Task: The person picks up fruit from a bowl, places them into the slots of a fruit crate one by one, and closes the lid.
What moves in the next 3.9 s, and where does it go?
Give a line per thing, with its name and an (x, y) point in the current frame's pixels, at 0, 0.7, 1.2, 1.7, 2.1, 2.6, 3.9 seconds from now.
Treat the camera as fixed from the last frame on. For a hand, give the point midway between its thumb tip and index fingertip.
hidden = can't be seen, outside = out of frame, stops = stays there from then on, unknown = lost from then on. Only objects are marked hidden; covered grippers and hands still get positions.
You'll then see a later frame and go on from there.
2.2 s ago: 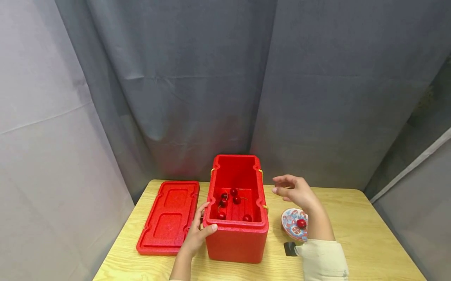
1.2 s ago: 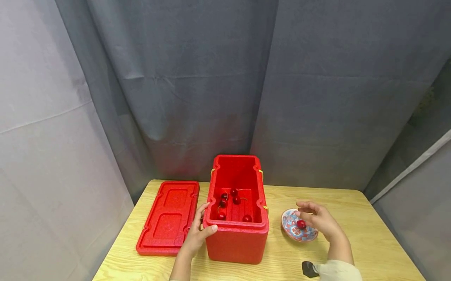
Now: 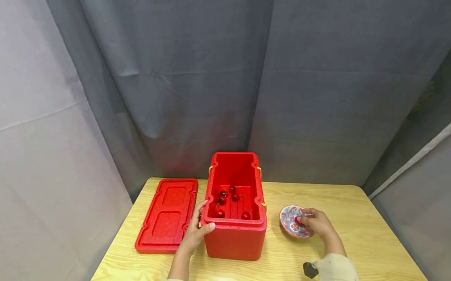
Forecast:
dark red cherry: (299, 220) (288, 218) (289, 216) (287, 212) (282, 207) (277, 198) (260, 171)
right hand: (304, 213) (292, 216) (292, 214) (290, 211) (285, 205) (279, 196) (264, 173)

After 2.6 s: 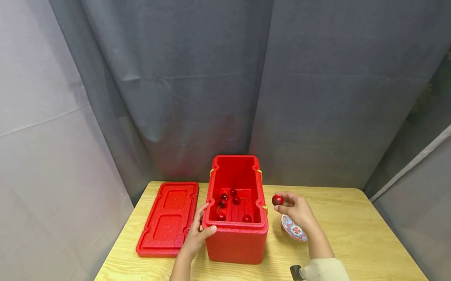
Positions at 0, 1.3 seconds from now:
dark red cherry: (278, 201) (261, 174)
right hand: (280, 199) (264, 175)

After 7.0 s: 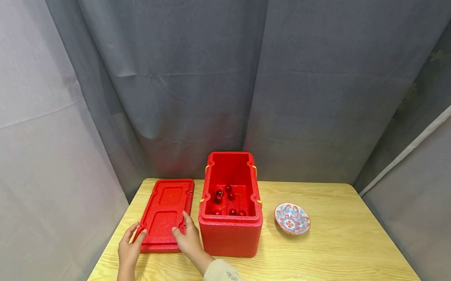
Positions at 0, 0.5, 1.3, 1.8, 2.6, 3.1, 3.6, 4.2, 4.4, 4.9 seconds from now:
red foam crate lid: (165, 215) (165, 214) (164, 214) (158, 209) (154, 202) (155, 194) (163, 188) (183, 182) (189, 182) (209, 180)
left hand: (151, 223) (149, 222) (147, 227) (139, 225) (133, 224) (132, 213) (142, 209) (164, 204) (170, 203) (188, 200)
right hand: (187, 217) (190, 229) (190, 229) (184, 232) (180, 232) (185, 222) (196, 215) (218, 207) (226, 205) (243, 204)

